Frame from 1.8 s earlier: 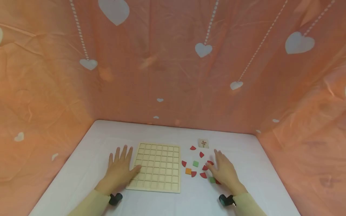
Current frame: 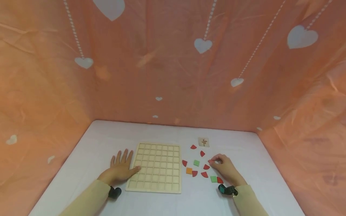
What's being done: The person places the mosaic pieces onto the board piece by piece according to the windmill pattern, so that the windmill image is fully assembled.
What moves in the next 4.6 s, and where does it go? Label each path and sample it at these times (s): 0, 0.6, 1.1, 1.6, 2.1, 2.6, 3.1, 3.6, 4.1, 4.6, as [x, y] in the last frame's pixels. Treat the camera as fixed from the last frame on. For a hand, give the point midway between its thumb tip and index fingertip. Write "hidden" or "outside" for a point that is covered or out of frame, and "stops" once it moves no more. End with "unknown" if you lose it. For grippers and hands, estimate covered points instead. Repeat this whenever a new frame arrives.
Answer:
red quarter-circle mosaic piece: [211, 161] [211, 162] [187, 156] [163, 153] [159, 153] stops
right hand: [209, 162] [207, 162] [185, 156] [161, 152] [156, 152] [155, 153] [156, 154] [173, 151] [200, 160] [202, 167]

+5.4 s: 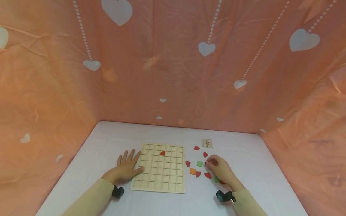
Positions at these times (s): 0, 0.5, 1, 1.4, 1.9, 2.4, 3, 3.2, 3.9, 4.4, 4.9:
red quarter-circle mosaic piece: [207, 163] [189, 156] [175, 155] [164, 157] stops
right hand: [204, 164] [187, 157] [172, 156] [162, 158] [160, 158] [160, 159] [160, 158] [165, 157] [199, 168] [195, 173] [195, 174]

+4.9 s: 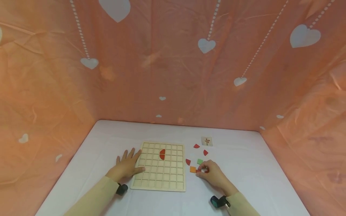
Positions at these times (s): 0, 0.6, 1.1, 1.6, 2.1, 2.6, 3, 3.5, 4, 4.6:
red quarter-circle mosaic piece: [198, 172] [198, 171] [198, 170] [197, 171] [195, 171] [191, 168] [177, 158] [169, 157] stops
right hand: [195, 172] [195, 173] [194, 173] [192, 172] [193, 172] [188, 166] [173, 158] [165, 156] stops

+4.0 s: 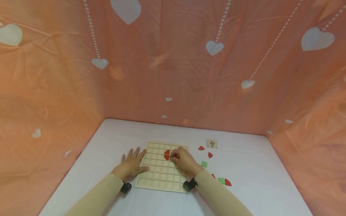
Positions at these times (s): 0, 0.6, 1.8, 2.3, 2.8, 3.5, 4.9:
right hand: [168, 159] [170, 159] [177, 156] [204, 154] [200, 149] [208, 154] [208, 157]

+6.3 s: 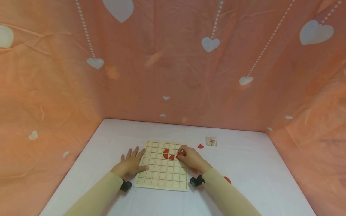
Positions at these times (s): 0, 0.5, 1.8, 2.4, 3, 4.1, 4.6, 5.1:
red quarter-circle mosaic piece: [228, 179] [228, 179] [227, 180] [227, 178] [227, 178] [227, 178] [209, 166] [162, 161]
right hand: [175, 156] [173, 157] [225, 178] [223, 179] [224, 179] [224, 176] [204, 165] [159, 160]

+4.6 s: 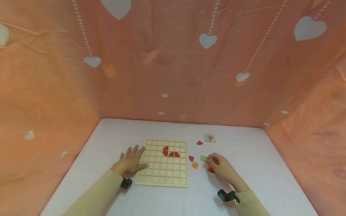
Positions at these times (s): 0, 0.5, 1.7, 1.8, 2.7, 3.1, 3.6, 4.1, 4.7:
red quarter-circle mosaic piece: [209, 162] [162, 159] [158, 159] stops
red quarter-circle mosaic piece: [211, 170] [211, 170] [211, 170] [211, 170] [211, 170] [211, 168] [202, 162] [174, 159] [164, 158]
right hand: [204, 161] [159, 158] [163, 158] [171, 157] [208, 170] [207, 169] [198, 163] [170, 160] [160, 159]

